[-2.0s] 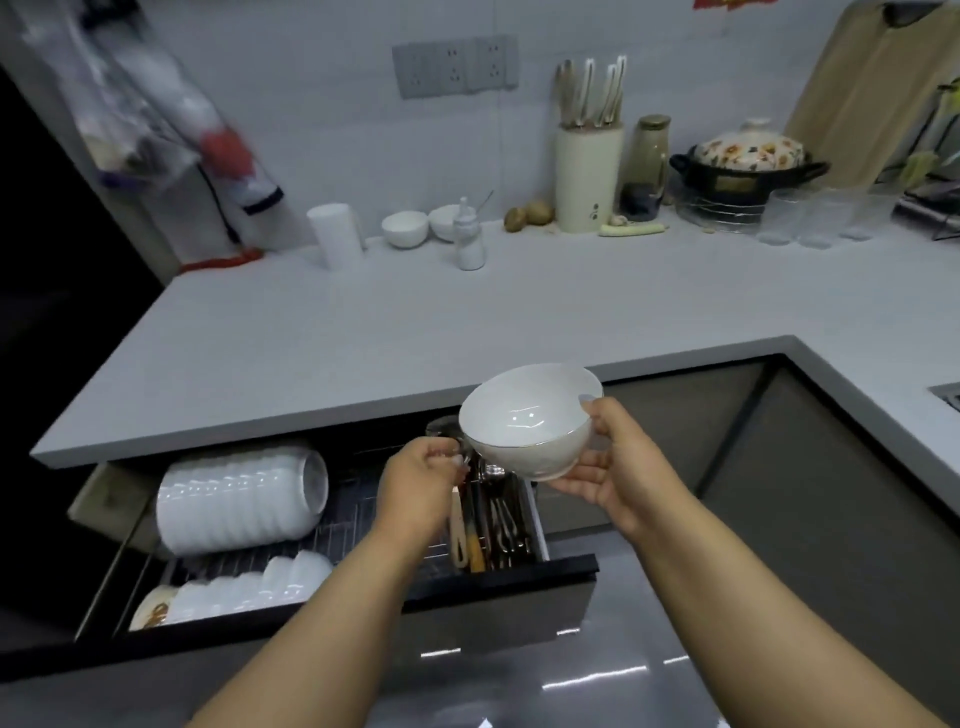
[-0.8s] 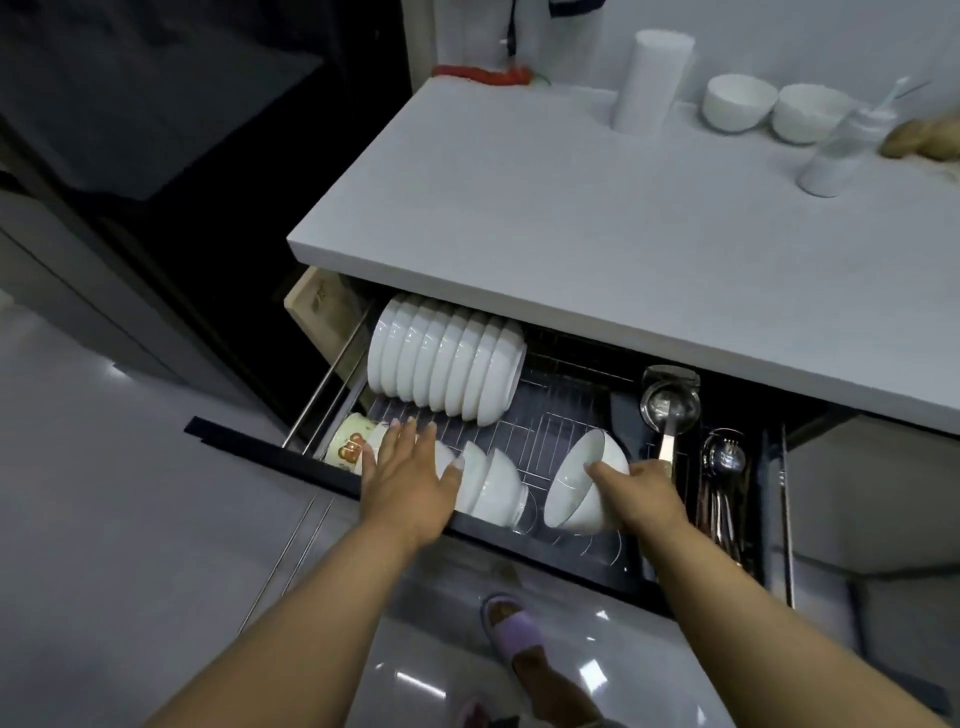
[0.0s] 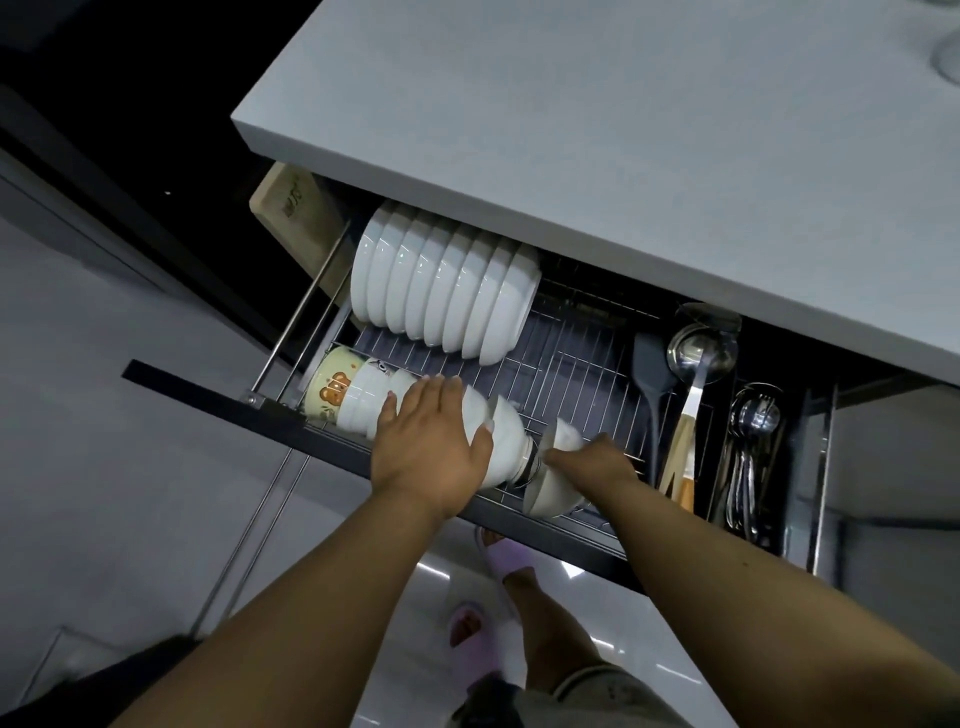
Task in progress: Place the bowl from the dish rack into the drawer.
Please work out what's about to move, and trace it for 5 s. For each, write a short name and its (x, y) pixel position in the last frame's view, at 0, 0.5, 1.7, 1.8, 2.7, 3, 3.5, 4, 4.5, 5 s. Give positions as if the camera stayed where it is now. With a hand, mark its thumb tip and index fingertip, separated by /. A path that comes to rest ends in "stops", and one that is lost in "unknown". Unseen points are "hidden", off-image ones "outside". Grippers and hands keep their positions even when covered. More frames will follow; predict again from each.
left hand: (485, 418)/(456, 372) (483, 422)/(456, 380) (667, 472)/(644, 434) (719, 499)/(695, 458) outside outside outside outside outside outside
right hand: (540, 455)/(587, 446) (542, 453)/(580, 450) (886, 504)/(929, 460) outside outside outside outside outside outside outside

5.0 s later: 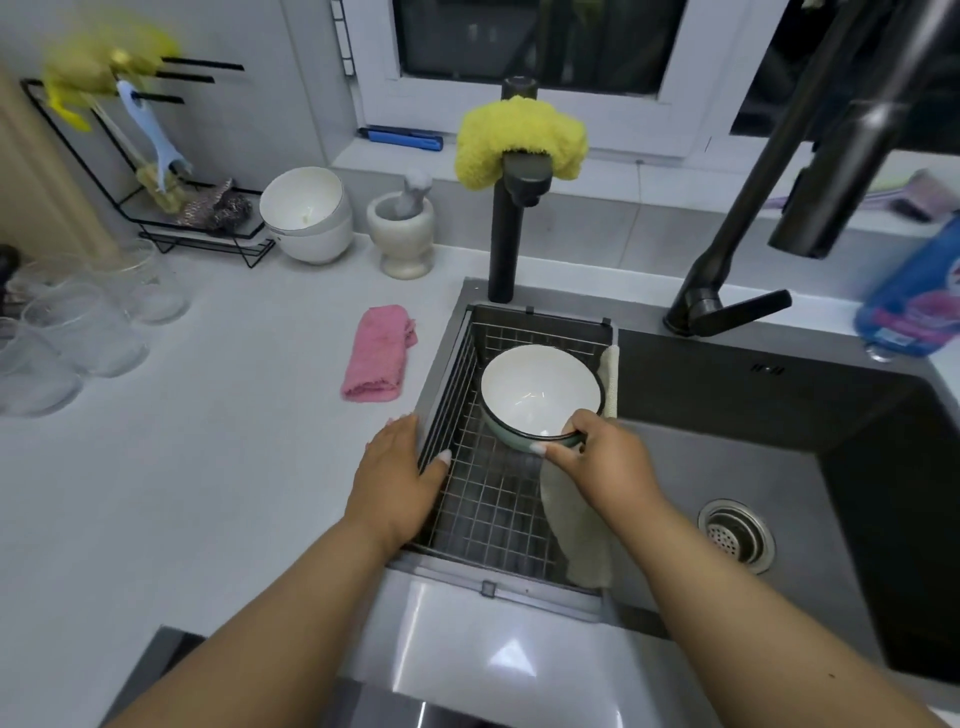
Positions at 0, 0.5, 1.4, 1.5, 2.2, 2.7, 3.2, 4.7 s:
green bowl with dark rim: (540, 398) (513, 491) outside hidden hidden hidden hidden hidden
left hand: (445, 445)/(413, 405) (465, 508)/(491, 512) unknown
right hand: (532, 445)/(567, 443) (549, 594)/(583, 568) unknown

